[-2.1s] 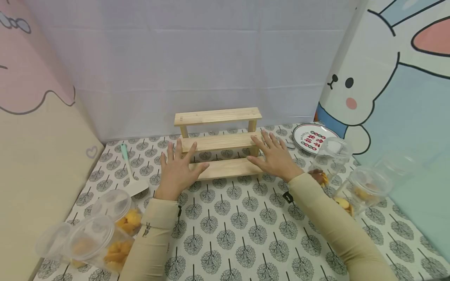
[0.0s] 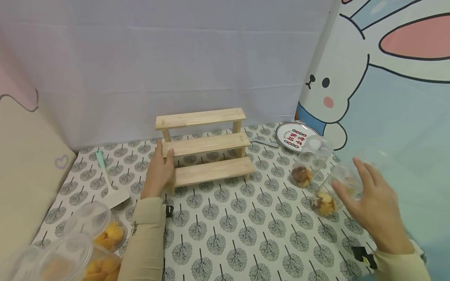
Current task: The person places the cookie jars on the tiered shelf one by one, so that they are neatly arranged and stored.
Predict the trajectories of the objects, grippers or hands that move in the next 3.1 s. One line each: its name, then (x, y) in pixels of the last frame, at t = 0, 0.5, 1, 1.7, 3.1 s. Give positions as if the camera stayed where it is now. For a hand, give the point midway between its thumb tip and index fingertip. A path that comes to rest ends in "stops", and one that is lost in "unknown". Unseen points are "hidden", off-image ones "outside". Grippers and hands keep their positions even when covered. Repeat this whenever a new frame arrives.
clear lidded jar of mixed star cookies: (335, 191) (335, 191) (335, 191) (320, 183) (238, 99)
right hand: (344, 170) (344, 173) (343, 173) (328, 166) (238, 73)

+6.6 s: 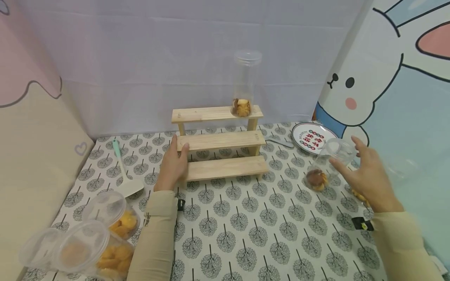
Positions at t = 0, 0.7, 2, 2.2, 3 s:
clear lidded jar of chocolate and golden cookies: (328, 165) (328, 165) (317, 152) (309, 145) (270, 116)
right hand: (342, 148) (339, 150) (328, 136) (318, 127) (275, 94)

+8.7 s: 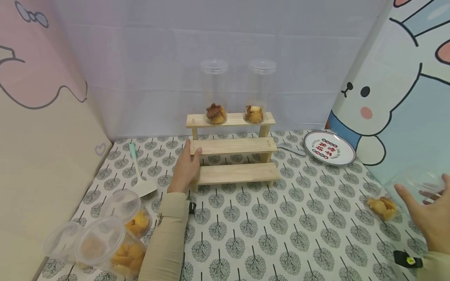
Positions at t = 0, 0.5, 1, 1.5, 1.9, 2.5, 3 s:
clear lidded jar of small golden cookies: (403, 194) (403, 194) (391, 186) (343, 155) (303, 132) (266, 121) hidden
right hand: (425, 181) (423, 181) (408, 172) (354, 138) (308, 114) (268, 101) unknown

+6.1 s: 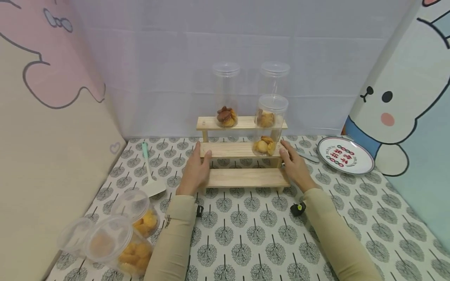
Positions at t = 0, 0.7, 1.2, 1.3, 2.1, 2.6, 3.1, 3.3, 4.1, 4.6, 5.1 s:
clear lidded jar of round orange cookies: (122, 247) (122, 247) (122, 247) (122, 247) (122, 247) (125, 249) (126, 249) (131, 246) (175, 194) (205, 156) (222, 134)
left hand: (202, 145) (217, 171) (156, 222) (134, 227) (107, 235) (118, 235) (119, 236) (126, 234) (175, 180) (206, 137) (224, 114)

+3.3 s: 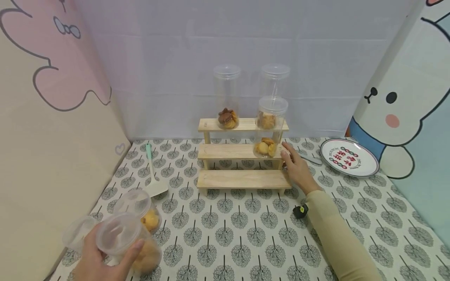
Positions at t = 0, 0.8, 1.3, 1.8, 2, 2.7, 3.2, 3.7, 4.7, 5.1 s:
clear lidded jar of round orange cookies: (131, 244) (174, 194) (204, 156) (222, 135) (224, 132) (227, 128) stops
left hand: (126, 231) (175, 180) (205, 138) (224, 115) (226, 113) (230, 108) (230, 108) (224, 113) (140, 194) (129, 208)

